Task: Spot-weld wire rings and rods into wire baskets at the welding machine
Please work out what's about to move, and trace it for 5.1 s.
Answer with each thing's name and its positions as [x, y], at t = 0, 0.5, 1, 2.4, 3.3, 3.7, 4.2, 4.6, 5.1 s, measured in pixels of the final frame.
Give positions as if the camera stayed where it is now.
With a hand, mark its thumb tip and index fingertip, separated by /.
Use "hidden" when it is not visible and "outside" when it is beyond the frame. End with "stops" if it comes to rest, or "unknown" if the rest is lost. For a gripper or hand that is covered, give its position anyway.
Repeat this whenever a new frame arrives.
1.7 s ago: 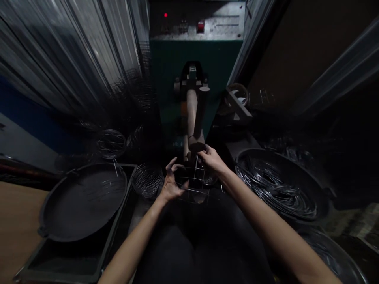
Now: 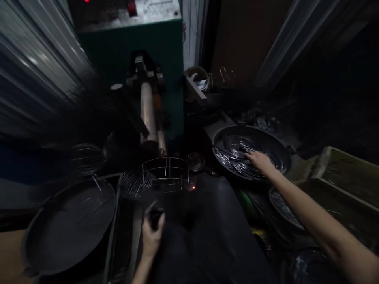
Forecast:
round wire basket: [166, 175] [166, 175] [165, 182] [166, 173] [194, 223] [188, 223] [190, 213] [188, 216] [190, 212]
curved wire strip: hidden [241, 171] [205, 164] [165, 156] [181, 173] [179, 178] [179, 173] [188, 183] [203, 184]
left hand: [161, 216]/[154, 204] [243, 189]/[246, 187] [176, 184]/[171, 169] [147, 173]/[128, 157] [169, 231]/[166, 209] [171, 212]/[173, 192] [184, 185]/[192, 184] [182, 181]/[190, 182] [196, 170]/[198, 170]
right hand: [252, 160]/[245, 158] [243, 138]/[237, 147] [203, 176]/[200, 174] [153, 144]/[158, 144] [189, 188]/[193, 181] [186, 173]/[182, 171] [186, 169]/[180, 161] [187, 221]/[185, 201] [197, 238]/[197, 241]

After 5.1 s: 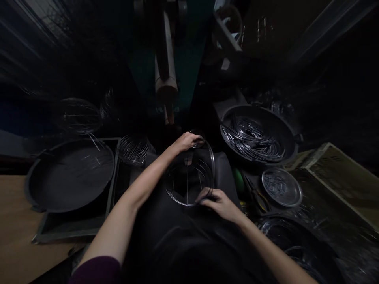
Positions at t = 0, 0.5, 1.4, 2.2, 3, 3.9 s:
round wire basket: [189, 178] [190, 181] [176, 137] [170, 138] stops
curved wire strip: [210, 155] [193, 144] [174, 122] [175, 119] [176, 118] [177, 116]
left hand: [203, 141]/[204, 141] [177, 196]/[183, 180] [170, 142]/[161, 127] [167, 139]/[154, 123] [161, 138]/[148, 127] [159, 138]/[147, 123]
right hand: [199, 198]/[197, 201] [187, 162]/[188, 161] [167, 109]/[173, 111] [166, 109]/[171, 110] [168, 105]/[173, 107] unknown

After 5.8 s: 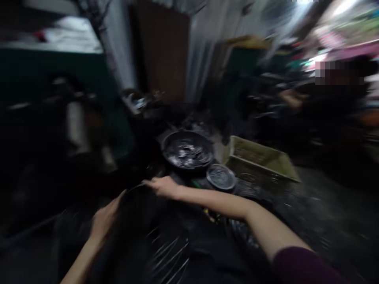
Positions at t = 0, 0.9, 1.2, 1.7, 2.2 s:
round wire basket: [163, 245] [148, 262] [140, 253] [138, 250] [135, 248]
curved wire strip: [135, 187] [115, 183] [108, 176] stops
right hand: [154, 190]/[144, 182] [134, 180]/[121, 178] [125, 173]/[116, 171] [120, 172]/[116, 171] [115, 172]/[121, 172]

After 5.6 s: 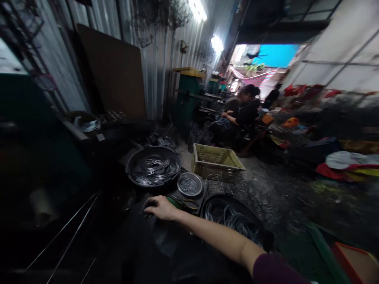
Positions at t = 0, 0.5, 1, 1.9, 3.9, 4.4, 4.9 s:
round wire basket: hidden outside outside outside hidden [65, 275] outside
curved wire strip: hidden [64, 233] [50, 238] [41, 244] hidden [94, 218] [63, 237]
right hand: [146, 211]/[145, 209] [73, 231]/[87, 225] [43, 242]/[61, 233] [48, 237]/[52, 236] [190, 191]/[190, 186] [180, 187]/[180, 186] [66, 233]/[78, 228]

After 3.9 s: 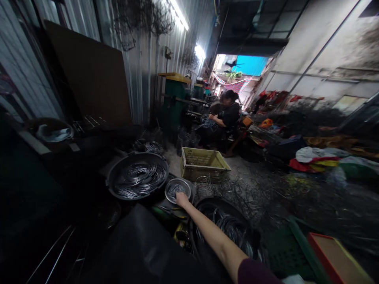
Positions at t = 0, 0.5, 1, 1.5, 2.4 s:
curved wire strip: hidden [51, 256] outside outside outside
right hand: [176, 200]/[176, 195] [165, 197]/[165, 196] outside/[23, 278] outside outside

